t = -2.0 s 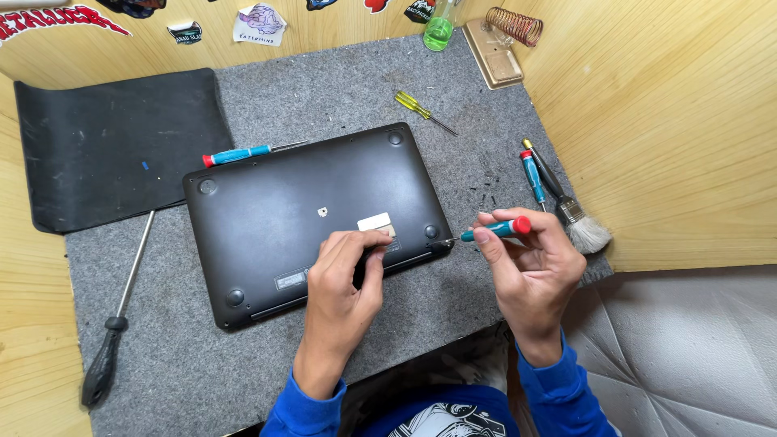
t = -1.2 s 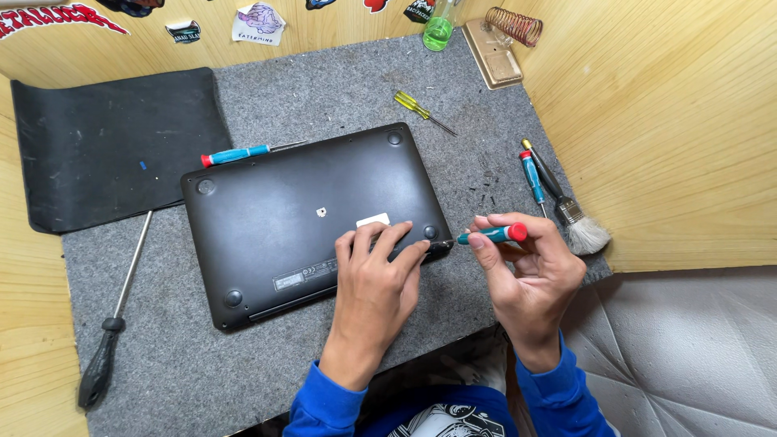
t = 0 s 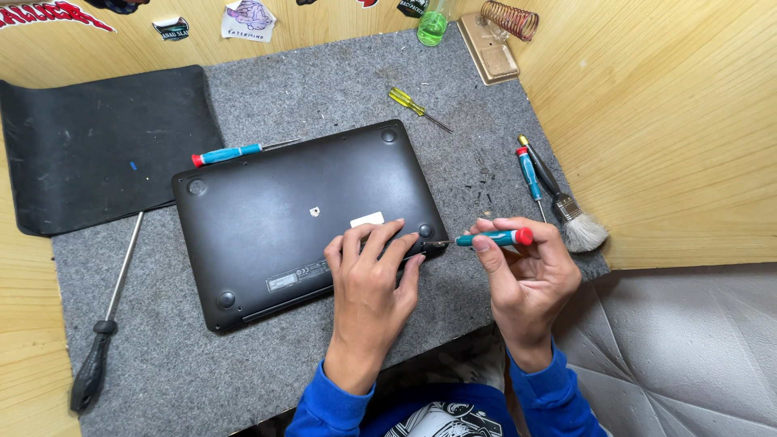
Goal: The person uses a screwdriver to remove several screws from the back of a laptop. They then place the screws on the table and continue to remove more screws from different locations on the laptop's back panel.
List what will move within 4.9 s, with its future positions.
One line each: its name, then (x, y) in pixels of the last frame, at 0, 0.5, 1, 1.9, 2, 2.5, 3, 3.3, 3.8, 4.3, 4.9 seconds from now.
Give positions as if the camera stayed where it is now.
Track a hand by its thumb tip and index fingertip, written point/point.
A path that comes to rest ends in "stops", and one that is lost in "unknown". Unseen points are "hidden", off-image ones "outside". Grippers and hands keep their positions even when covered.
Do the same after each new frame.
teal precision screwdriver with red cap: (490, 239) (488, 239) (462, 224) (453, 215) (459, 216) (451, 224) (425, 220) (442, 209) (447, 228) (457, 215) (512, 206)
left hand: (418, 256)/(416, 239) (418, 256)/(416, 239) (440, 259)/(434, 230) (436, 235)/(439, 232) (435, 236)/(437, 235) (444, 243)/(441, 240) (430, 244)/(427, 242) (448, 244)/(442, 226) (416, 252)/(424, 253) (432, 237)/(436, 235) (406, 224)/(419, 214)
right hand: (476, 236)/(495, 226) (473, 235)/(492, 225) (438, 223)/(454, 210) (428, 221)/(440, 210) (431, 215)/(465, 217) (426, 240)/(433, 193) (435, 236)/(426, 201) (427, 217)/(449, 202) (416, 240)/(424, 208) (435, 237)/(446, 196) (498, 203)/(511, 191)

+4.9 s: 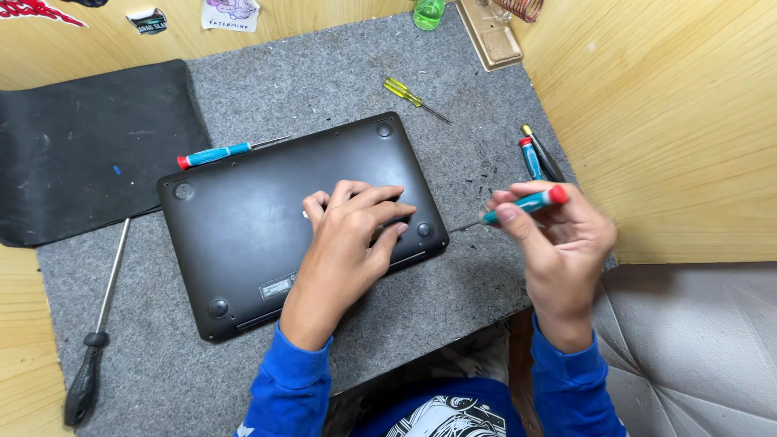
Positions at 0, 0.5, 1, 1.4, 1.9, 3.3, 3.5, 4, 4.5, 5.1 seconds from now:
teal precision screwdriver with red cap: (516, 208) (603, 224) (616, 243) (508, 289) (483, 308) (369, 255) (367, 256) (373, 246) (378, 234) (375, 236)
tiny black screw: hidden hidden (500, 215) (403, 309) (392, 338) hidden hidden (315, 294) (328, 285) (328, 286)
left hand: (404, 228)/(417, 217) (449, 192)/(455, 187) (494, 225)/(495, 230) (395, 316)/(375, 285) (395, 339)/(376, 319) (297, 299)/(300, 287) (295, 298)/(300, 288) (294, 300)/(300, 289) (308, 298)/(316, 279) (307, 299)/(316, 283)
right hand: (500, 205)/(514, 192) (612, 211)/(618, 208) (633, 233)/(640, 230) (517, 285)/(527, 272) (483, 304)/(493, 289) (353, 256)/(361, 244) (350, 257)/(358, 245) (359, 243)/(370, 227) (376, 220)/(383, 209) (373, 219)/(378, 210)

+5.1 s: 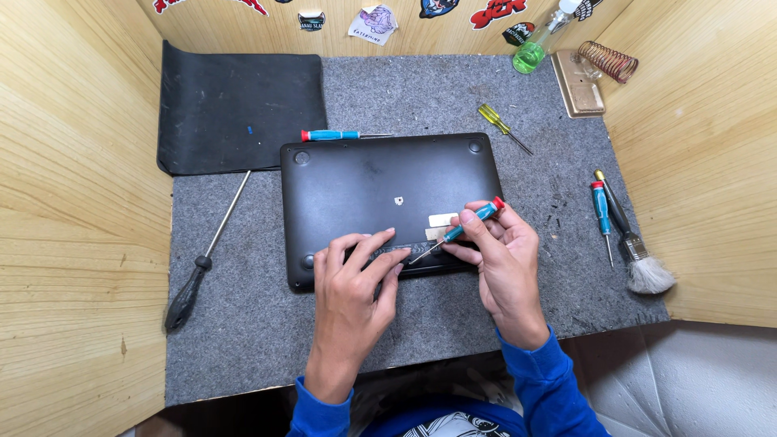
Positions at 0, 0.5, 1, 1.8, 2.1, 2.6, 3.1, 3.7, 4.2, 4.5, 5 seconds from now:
teal precision screwdriver with red cap: (461, 228) (463, 228) (466, 231) (466, 235) (468, 244) (471, 248) (464, 251) (458, 263) (445, 247) (432, 242) (439, 246)
left hand: (396, 267)/(408, 254) (397, 266)/(409, 254) (412, 271)/(413, 259) (407, 269)/(406, 269) (408, 264)/(405, 266) (413, 271)/(409, 255) (412, 269)/(408, 256) (411, 269)/(409, 257) (426, 266)/(418, 253) (421, 257)/(418, 249) (436, 263)/(430, 255)
right hand: (465, 213)/(469, 208) (466, 213)/(470, 209) (473, 215)/(475, 210) (470, 223)/(474, 214) (460, 242)/(475, 231) (462, 246)/(478, 236) (452, 251)/(469, 239) (440, 265)/(458, 252) (417, 253)/(447, 249) (428, 255)/(422, 214) (416, 258)/(421, 232)

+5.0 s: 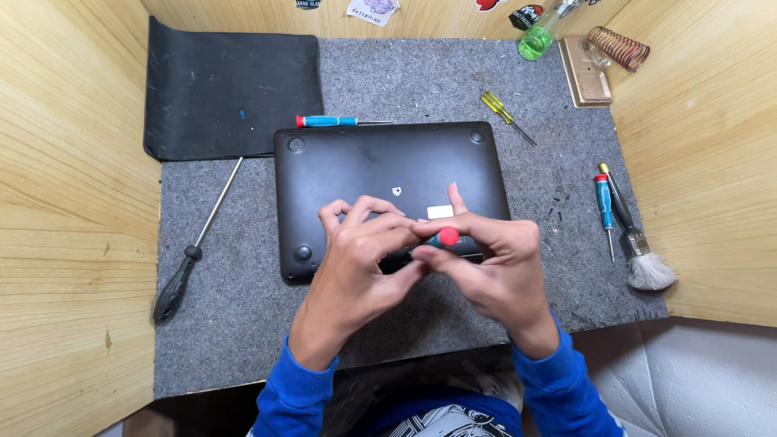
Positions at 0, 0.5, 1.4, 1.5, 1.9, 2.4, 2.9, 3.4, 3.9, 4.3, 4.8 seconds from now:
teal precision screwdriver with red cap: (438, 240) (429, 235) (455, 246) (447, 242) (525, 234) (652, 278) (636, 274) (635, 275) (639, 283) (562, 302) (529, 316)
tiny black screw: hidden hidden hidden hidden hidden hidden hidden hidden (585, 234) (454, 295) (440, 313)
left hand: (435, 258)/(428, 249) (412, 255)/(431, 237) (429, 259)/(429, 249) (429, 266)/(432, 218) (394, 260)/(397, 228) (416, 252)/(423, 234) (528, 276)/(551, 252) (553, 214)/(559, 211) (578, 234)/(582, 236) (445, 303)/(446, 292) (435, 315)/(429, 292)
right hand: (414, 253)/(420, 226) (403, 243)/(434, 237) (419, 249)/(411, 230) (414, 253)/(417, 217) (577, 208)/(513, 199) (640, 286)/(659, 272) (619, 272)/(630, 265) (625, 270)/(630, 264) (636, 283)/(643, 274) (535, 306)/(556, 294) (495, 322)/(515, 311)

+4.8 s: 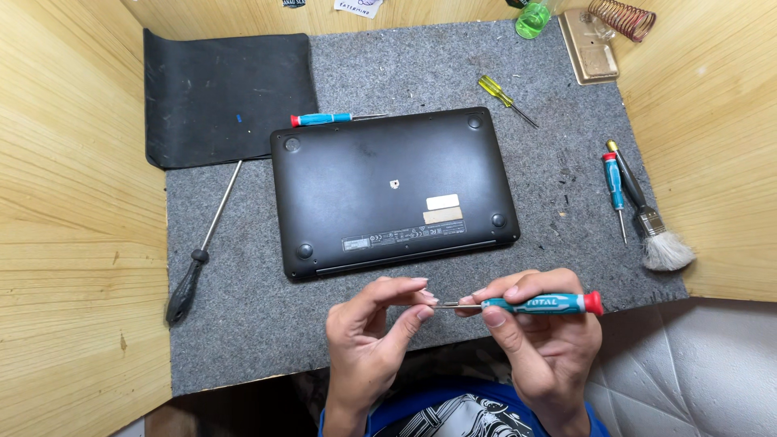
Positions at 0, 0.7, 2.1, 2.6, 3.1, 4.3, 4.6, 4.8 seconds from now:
teal precision screwdriver with red cap: (524, 305) (407, 233) (295, 254) (278, 244) (291, 247) (297, 234) (292, 236) (288, 237)
tiny black screw: (435, 305) (336, 264) hidden hidden hidden hidden hidden hidden
left hand: (431, 307)/(423, 284) (280, 293)/(265, 274) (303, 261)/(301, 264) (290, 254)/(290, 258) (302, 262)/(308, 266) (248, 274)/(265, 256) (253, 274)/(266, 258) (269, 274)/(271, 259)
right hand: (491, 311)/(510, 300) (382, 243)/(395, 229) (274, 274)/(273, 255) (255, 259)/(301, 248) (279, 278)/(257, 223) (280, 241)/(288, 224) (274, 245)/(288, 227) (265, 250)/(285, 237)

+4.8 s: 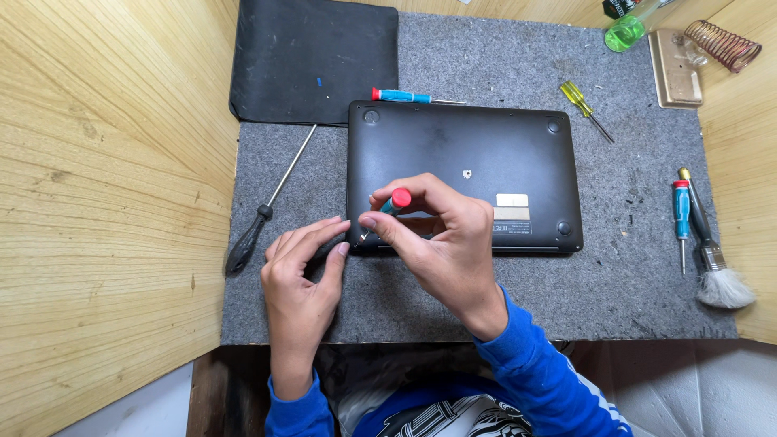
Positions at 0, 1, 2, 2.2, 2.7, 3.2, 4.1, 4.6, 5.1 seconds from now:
teal precision screwdriver with red cap: (388, 208) (381, 222) (380, 226) (372, 228) (358, 226) (342, 225) (355, 227) stops
left hand: (344, 242)/(349, 228) (350, 246)/(357, 224) (355, 252)/(354, 225) (367, 246)/(361, 228) (354, 239)/(357, 240) (351, 244)/(353, 241) (362, 248)/(366, 238) (358, 241)/(360, 239) (354, 244)/(362, 240)
right hand: (364, 216)/(386, 207) (351, 235)/(369, 215) (350, 240)/(368, 220) (342, 236)/(366, 232) (327, 249)/(352, 231) (331, 240)/(340, 225) (349, 241)/(340, 223) (349, 251)/(337, 205) (356, 255)/(336, 215)

